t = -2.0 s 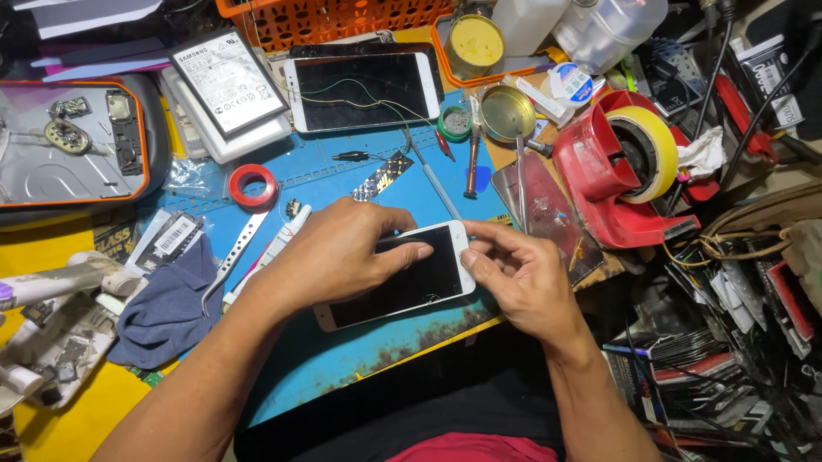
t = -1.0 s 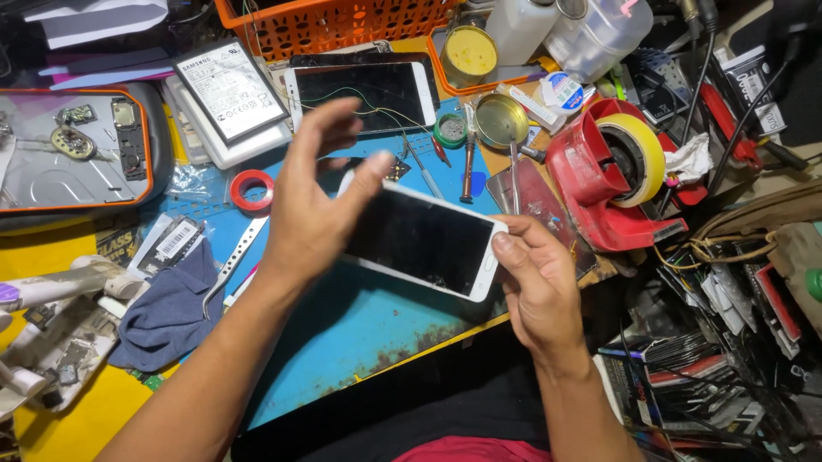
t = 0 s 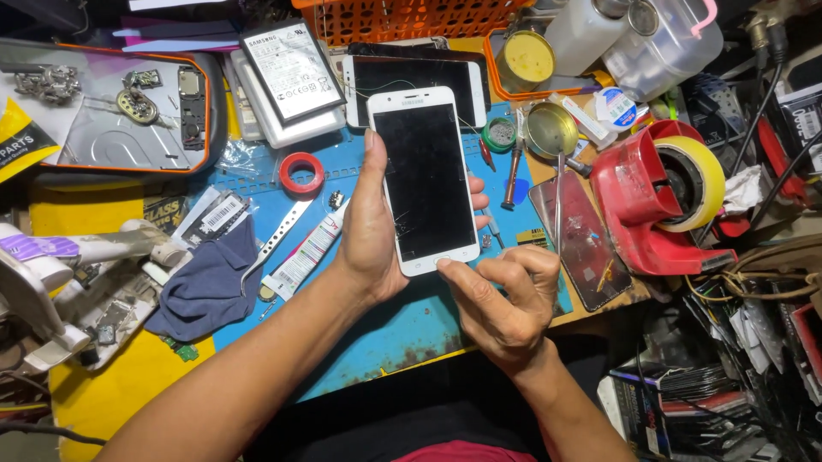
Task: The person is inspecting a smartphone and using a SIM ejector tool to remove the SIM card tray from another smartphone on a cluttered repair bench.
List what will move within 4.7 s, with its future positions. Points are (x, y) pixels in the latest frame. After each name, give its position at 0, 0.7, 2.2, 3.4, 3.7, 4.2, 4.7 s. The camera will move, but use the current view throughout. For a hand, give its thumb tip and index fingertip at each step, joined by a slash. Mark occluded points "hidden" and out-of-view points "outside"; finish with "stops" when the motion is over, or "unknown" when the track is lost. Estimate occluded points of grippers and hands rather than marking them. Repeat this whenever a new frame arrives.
gold Samsung smartphone with white front: (423, 181) (424, 181) (436, 193) (435, 230) (432, 226) (443, 229) (429, 210)
small single-slot SIM tray: hidden hidden hidden (445, 227) (441, 228) (450, 231) (432, 208)
long double-slot SIM tray: hidden hidden hidden (438, 252) (432, 252) (441, 254) (428, 230)
left hand: (367, 138)/(469, 163) (368, 137)/(472, 169) (472, 191)/(411, 111) (438, 185)/(486, 159) (432, 174)/(504, 175) (427, 166)/(506, 186) (405, 144)/(473, 153)
right hand: (454, 264)/(445, 259) (454, 262)/(441, 259) (450, 273)/(470, 232) (450, 300)/(464, 251) (487, 252)/(490, 232) (467, 243)/(473, 227) (587, 252)/(544, 215)

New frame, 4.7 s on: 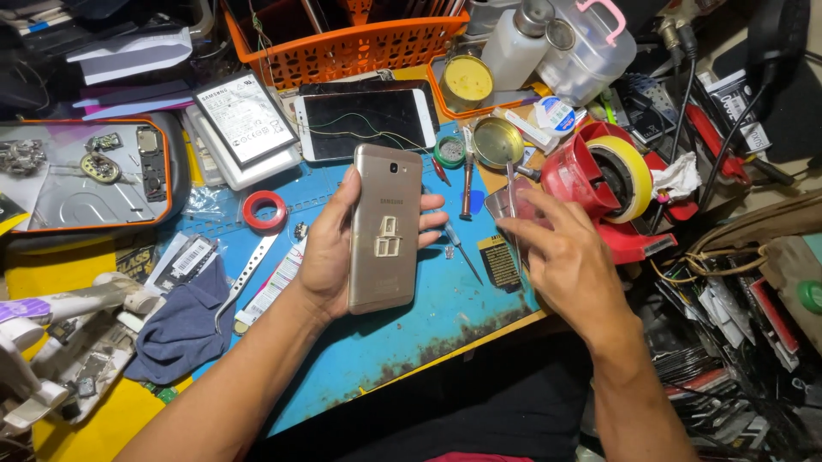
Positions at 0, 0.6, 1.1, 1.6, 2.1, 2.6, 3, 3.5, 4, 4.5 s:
gold Samsung smartphone with white front: (385, 228) (393, 233) (396, 234) (398, 235) (399, 233) (416, 252) (404, 240) stops
small single-slot SIM tray: (388, 226) (393, 233) (397, 235) (399, 234) (402, 233) (418, 250) (405, 239) (410, 243) stops
long double-slot SIM tray: (387, 246) (393, 252) (396, 255) (400, 254) (403, 253) (416, 270) (406, 259) stops
thin metal tweezers: (512, 208) (479, 236) (426, 259) (423, 253) (424, 247) (437, 250) (449, 252) (450, 265) (442, 266) (455, 260)
left hand: (352, 171)/(422, 170) (358, 173)/(431, 177) (365, 178)/(435, 184) (364, 180)/(442, 193) (363, 192)/(438, 205) (393, 205)/(456, 218) (371, 190)/(444, 207) (387, 204)/(457, 219) (394, 209)/(452, 216) (388, 204)/(446, 209)
right hand: (545, 250)/(500, 220) (482, 253)/(476, 218) (433, 273)/(430, 258) (426, 263)/(428, 253) (419, 254)/(424, 248) (443, 224)/(445, 209) (443, 254)/(440, 242) (426, 255)/(427, 250) (406, 260)/(420, 249) (408, 252)/(413, 249)

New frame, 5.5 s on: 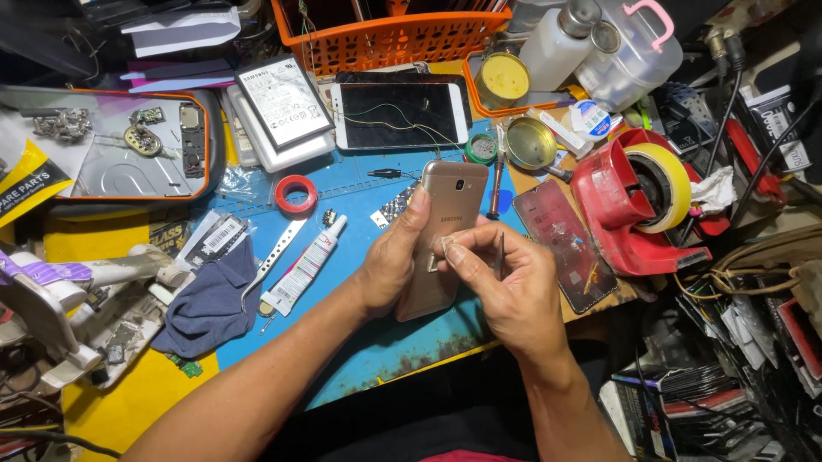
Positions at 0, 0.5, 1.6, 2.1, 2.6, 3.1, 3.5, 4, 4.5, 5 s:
gold Samsung smartphone with white front: (439, 239) (404, 205) (424, 222) (425, 223) (429, 226) (426, 223) (428, 224) (427, 227) stops
small single-slot SIM tray: (446, 244) (451, 297) hidden hidden (451, 290) stops
long double-slot SIM tray: (433, 263) (407, 223) (424, 244) (425, 244) (432, 248) (428, 243) (430, 247) (428, 249) stops
thin metal tweezers: (498, 253) (495, 297) (458, 250) (461, 245) hidden hidden hidden (513, 223) (533, 220) (472, 256)
left hand: (420, 185)/(477, 228) (360, 149)/(442, 156) (384, 166)/(471, 196) (383, 167)/(473, 195) (406, 185)/(475, 193) (398, 183)/(467, 194) (400, 187)/(468, 194) (398, 170)/(477, 196) (407, 168)/(462, 192) (412, 181)/(446, 202)
right hand: (452, 246)/(451, 246) (452, 293)/(458, 309) (459, 256)/(459, 237) (450, 246)/(454, 238) (448, 222)/(460, 222) (444, 230)/(465, 236) (452, 223)/(471, 246) (452, 224)/(500, 238) (467, 226)/(520, 234) (444, 223)/(453, 251)

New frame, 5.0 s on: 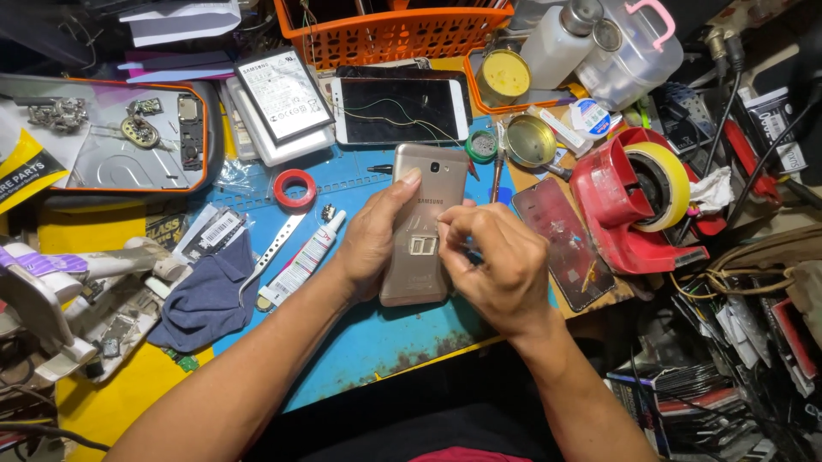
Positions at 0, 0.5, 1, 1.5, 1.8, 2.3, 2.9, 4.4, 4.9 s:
gold Samsung smartphone with white front: (423, 225) (403, 205) (388, 192) (394, 196) (393, 197) (395, 198) (393, 199) (429, 236) (429, 236)
small single-slot SIM tray: (450, 287) (450, 287) (450, 287) (450, 287) (450, 287) (450, 287) (443, 286) (456, 193) (458, 206)
long double-slot SIM tray: (423, 245) (406, 225) (394, 211) (399, 214) (399, 217) (401, 217) (401, 219) hidden hidden
thin metal tweezers: (473, 253) (567, 237) (542, 288) (510, 342) (508, 330) (505, 311) (463, 306) (529, 218) (524, 223)
left hand: (413, 177)/(446, 198) (386, 151)/(436, 168) (361, 143)/(416, 138) (369, 148)/(424, 147) (367, 149)/(426, 148) (373, 150)/(428, 148) (374, 151)/(429, 152) (446, 201)/(453, 201) (451, 208)/(455, 221)
right hand: (444, 219)/(454, 247) (501, 219)/(523, 232) (515, 265)/(523, 279) (484, 317)/(495, 331) (495, 330)/(492, 325) (485, 305)/(474, 295) (460, 287)/(447, 281) (470, 201)/(474, 194) (479, 198)/(479, 190)

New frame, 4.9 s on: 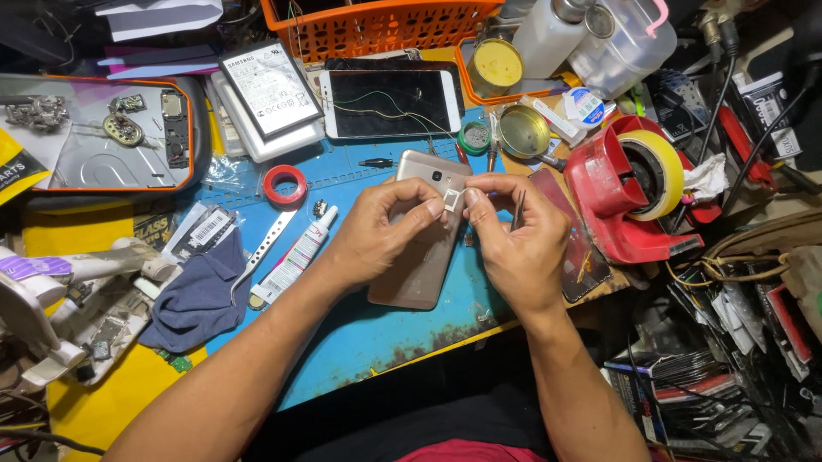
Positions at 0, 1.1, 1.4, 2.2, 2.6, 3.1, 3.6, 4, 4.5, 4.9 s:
gold Samsung smartphone with white front: (419, 231) (419, 231) (419, 231) (419, 231) (401, 211) (402, 212) (396, 212) (398, 213) (395, 214) (401, 217)
small single-slot SIM tray: (451, 199) (458, 219) (447, 208) (449, 198) hidden hidden hidden hidden hidden hidden
thin metal tweezers: (518, 216) hidden hidden hidden hidden (452, 234) (437, 230) (441, 234) (442, 236) (447, 240)
left hand: (443, 202)/(448, 214) (449, 224)/(450, 235) (437, 210)/(434, 226) (438, 204)/(437, 220) (393, 161)/(361, 100) (395, 161)/(406, 118) (402, 166)/(408, 118) (406, 170)/(413, 117) (404, 169)/(411, 119) (408, 171)/(415, 136)
right hand: (472, 191)/(472, 183) (475, 207)/(477, 200) (520, 228)/(520, 209) (448, 214)/(454, 181) (466, 263)/(468, 262) (464, 243)/(437, 221) (451, 224)/(435, 223) (424, 240)/(439, 223) (419, 235)/(440, 227) (427, 243)/(447, 232)

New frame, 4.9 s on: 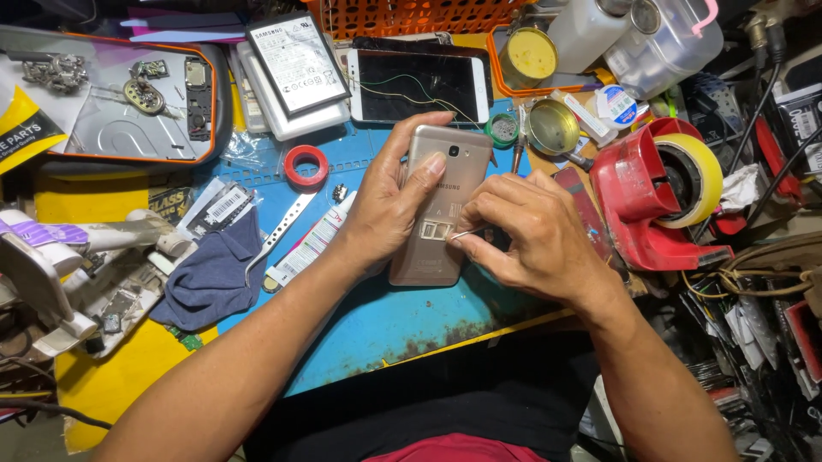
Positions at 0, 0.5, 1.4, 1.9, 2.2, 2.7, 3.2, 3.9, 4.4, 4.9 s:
long double-slot SIM tray: (435, 231) (433, 223) (433, 223) (433, 228) (435, 231) (437, 234) (433, 239) (442, 222) (445, 226) (477, 206)
thin metal tweezers: (473, 234) (489, 218) (480, 241) (477, 248) (476, 258) (479, 258) (467, 287) (485, 233) (489, 236) (540, 212)
left hand: (443, 159)/(450, 122) (435, 151)/(442, 107) (437, 157)/(431, 99) (439, 156)/(436, 95) (443, 158)/(440, 97) (449, 163)/(446, 99) (447, 164)/(443, 105) (439, 153)/(447, 130) (447, 148)/(455, 142) (450, 161)/(468, 158)
right hand: (452, 236)/(473, 226) (478, 218)/(476, 211) (447, 230)/(453, 232) (433, 251)/(448, 257) (433, 251)/(447, 257) (436, 254)/(450, 261) (434, 259)/(441, 269) (436, 227)/(444, 222) (445, 235)/(446, 234) (471, 214)/(473, 174)

